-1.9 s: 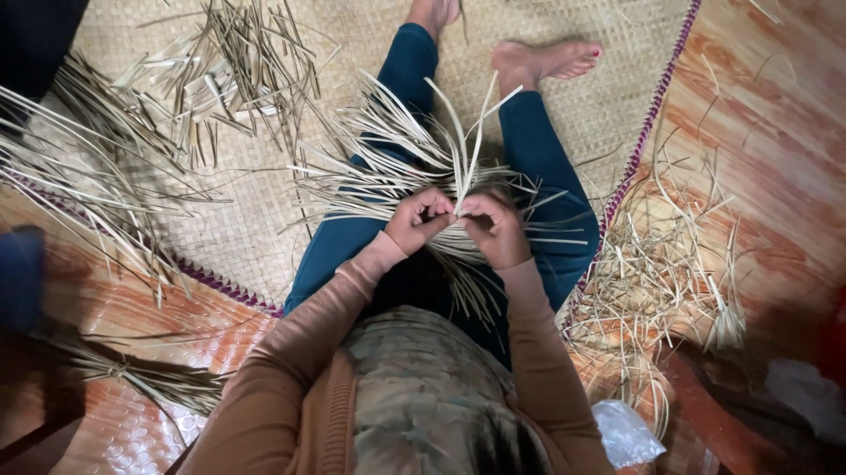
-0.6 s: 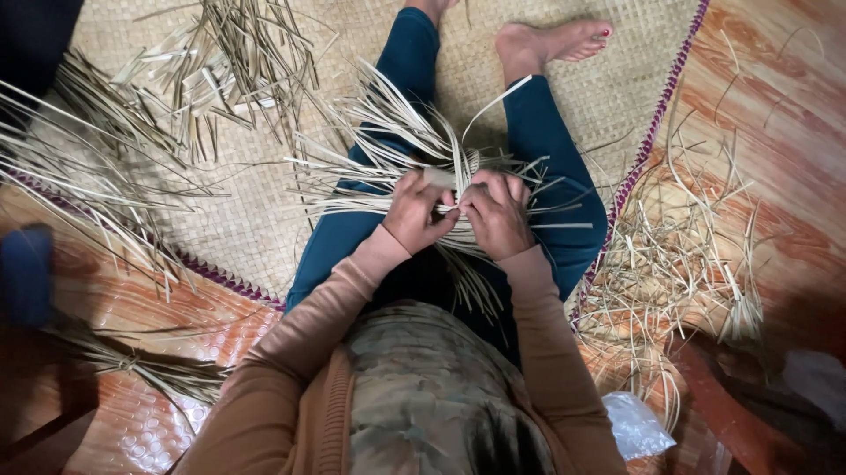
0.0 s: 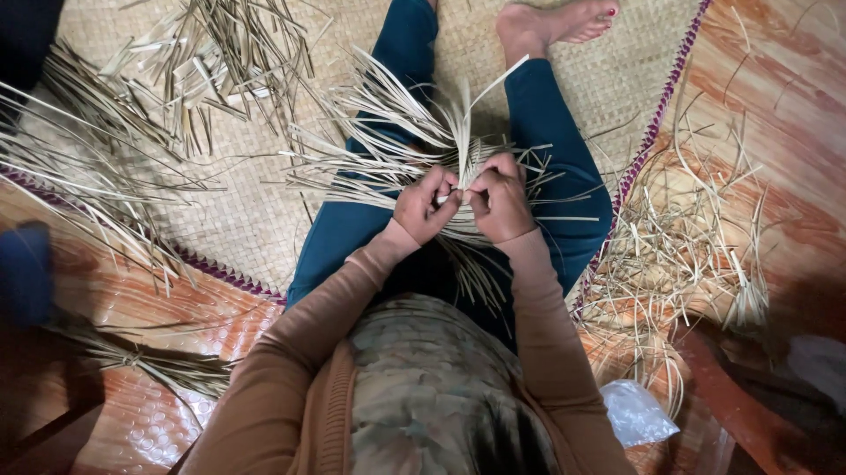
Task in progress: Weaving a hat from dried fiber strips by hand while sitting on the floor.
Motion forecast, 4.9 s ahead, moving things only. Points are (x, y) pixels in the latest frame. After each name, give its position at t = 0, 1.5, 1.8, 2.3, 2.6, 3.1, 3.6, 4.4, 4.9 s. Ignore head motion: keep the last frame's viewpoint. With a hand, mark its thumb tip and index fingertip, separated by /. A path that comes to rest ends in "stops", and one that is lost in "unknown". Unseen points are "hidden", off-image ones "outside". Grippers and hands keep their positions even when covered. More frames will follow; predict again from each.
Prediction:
left hand: (459, 198)/(453, 186) (447, 216)/(435, 202) (459, 202)/(443, 180) (436, 182)/(419, 188) (278, 187)/(276, 165) (459, 200)/(451, 184) (460, 199)/(460, 192) (463, 194)/(456, 192) (468, 187)/(456, 183)

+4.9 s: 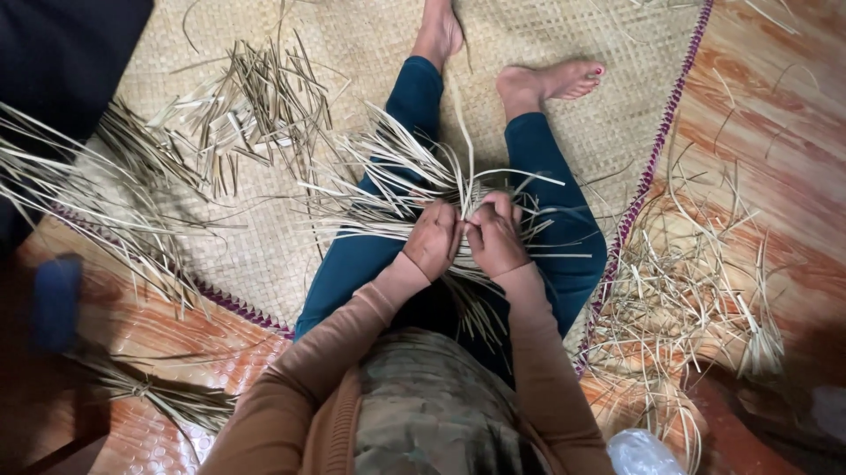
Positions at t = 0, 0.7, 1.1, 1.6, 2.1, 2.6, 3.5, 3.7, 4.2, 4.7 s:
left hand: (469, 224)/(457, 220) (462, 230)/(457, 214) (457, 227)/(456, 221) (461, 235)/(457, 222) (460, 231)/(460, 226) (463, 225)/(463, 220) (466, 219)/(458, 215) (466, 220)/(458, 217) (463, 219)/(462, 219) (477, 212)/(471, 210)
right hand: (461, 227)/(474, 228) (461, 231)/(473, 226) (458, 229)/(468, 222) (458, 227)/(471, 211) (459, 232)/(466, 225) (459, 230)/(468, 229) (474, 227)/(475, 218) (562, 186)/(628, 188) (476, 223)/(478, 222) (489, 223)/(492, 224)

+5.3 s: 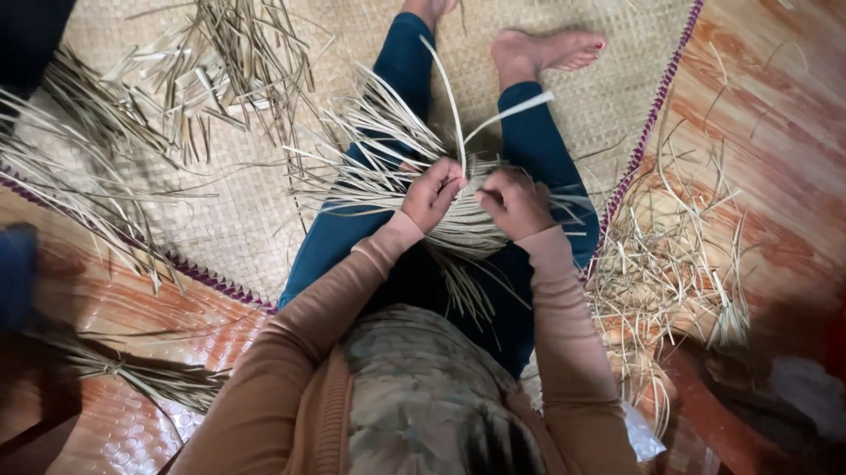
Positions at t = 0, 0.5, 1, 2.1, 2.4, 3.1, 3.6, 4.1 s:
left hand: (467, 182)/(461, 181) (466, 181)/(461, 177) (464, 183)/(453, 181) (458, 199)/(450, 183) stops
right hand: (480, 191)/(485, 189) (484, 199)/(487, 202) (456, 206)/(462, 196) (454, 197)/(457, 185) (454, 193)/(460, 191) (450, 207)/(452, 190) (463, 201)/(458, 195) (462, 193)/(462, 192)

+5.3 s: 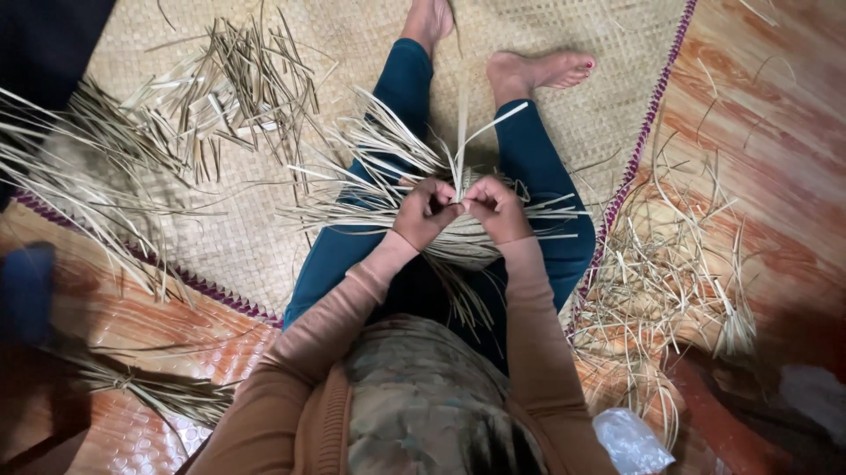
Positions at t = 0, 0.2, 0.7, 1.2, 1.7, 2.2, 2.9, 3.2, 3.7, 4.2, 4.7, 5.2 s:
left hand: (460, 206)/(452, 196) (461, 208)/(453, 195) (465, 209)/(456, 196) (464, 208)/(457, 195) (465, 212)/(460, 197) (462, 212)/(453, 195) (464, 216)/(463, 203) (461, 216)/(463, 206) (461, 215)/(465, 208) (461, 206)/(461, 202) stops
right hand: (464, 206)/(466, 199) (459, 206)/(462, 196) (456, 200)/(464, 191) (479, 178)/(494, 167) (456, 213)/(463, 205) (464, 212)/(465, 207) (462, 202)/(463, 204) (485, 191)/(485, 193) (750, 80)/(738, 91) (474, 212)/(472, 211) (461, 203)/(461, 201) (468, 206)/(474, 204)

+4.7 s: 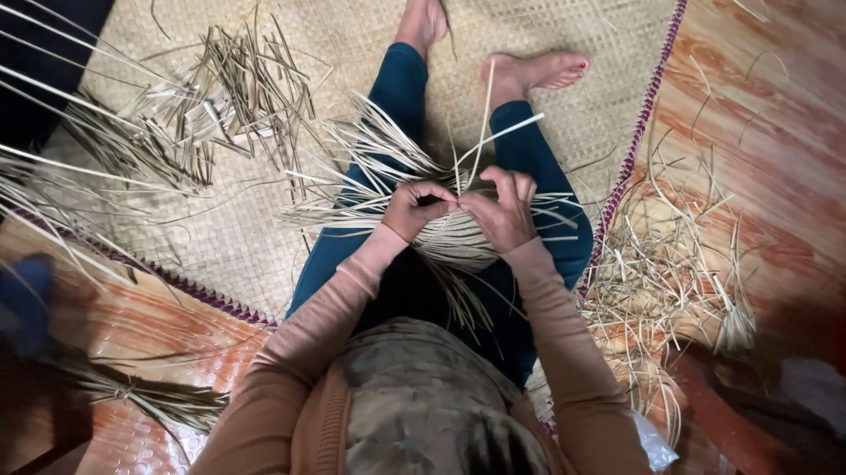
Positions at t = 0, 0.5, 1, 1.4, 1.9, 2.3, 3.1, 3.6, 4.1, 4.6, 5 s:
partly woven straw hat: (456, 220) (460, 221) (462, 221) (462, 220) (474, 223) (467, 222) (458, 223) (459, 219) stops
left hand: (458, 210)/(456, 202) (464, 203)/(456, 199) (468, 207)/(457, 196) (467, 203)/(461, 196) (466, 207)/(462, 200) (465, 202)/(462, 193) (465, 201)/(457, 187) (432, 213)/(437, 192) (471, 203)/(462, 198) (457, 187)/(453, 183) (465, 195)/(453, 187)
right hand: (460, 202)/(460, 200) (467, 205)/(473, 202) (461, 201)/(464, 183) (466, 192)/(469, 185) (514, 145)/(521, 137) (581, 115)/(577, 107) (468, 202)/(467, 191) (467, 199)/(458, 197) (469, 199)/(477, 197) (473, 199)/(480, 192) (471, 196)/(481, 189)

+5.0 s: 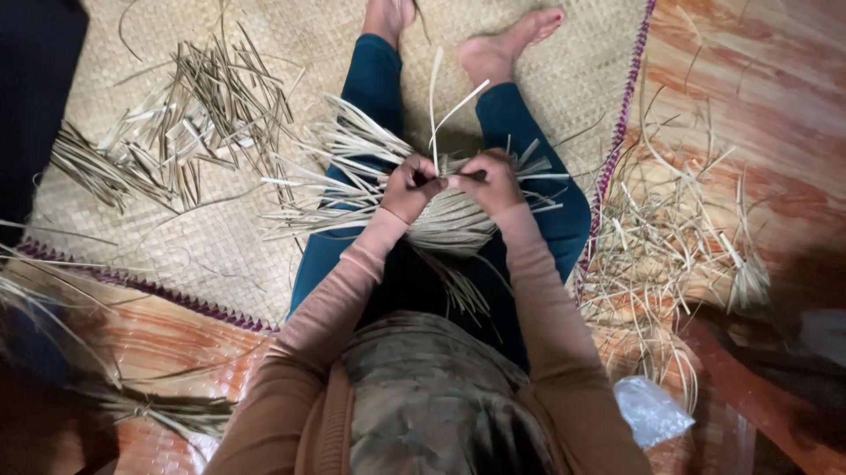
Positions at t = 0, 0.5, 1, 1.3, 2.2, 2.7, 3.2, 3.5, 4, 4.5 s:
partly woven straw hat: (449, 207) (453, 219) (456, 216) (455, 227) (447, 209) (454, 213) (445, 208) (438, 210) (438, 197) (440, 203)
left hand: (448, 184)/(435, 177) (453, 204)/(424, 206) (451, 230)/(430, 202) (437, 250)/(423, 219) (412, 209)/(408, 214) (456, 190)/(439, 209) (398, 203)/(393, 203) (342, 217)/(344, 216) (216, 225)/(224, 193) (416, 173)/(419, 168)
right hand: (453, 184)/(463, 176) (475, 248)/(494, 231) (453, 246)/(485, 217) (471, 283)/(480, 258) (430, 245)/(454, 228) (419, 240)/(451, 227) (420, 218)/(441, 219) (416, 230)/(442, 226) (426, 227)/(446, 213) (419, 225)/(443, 207)

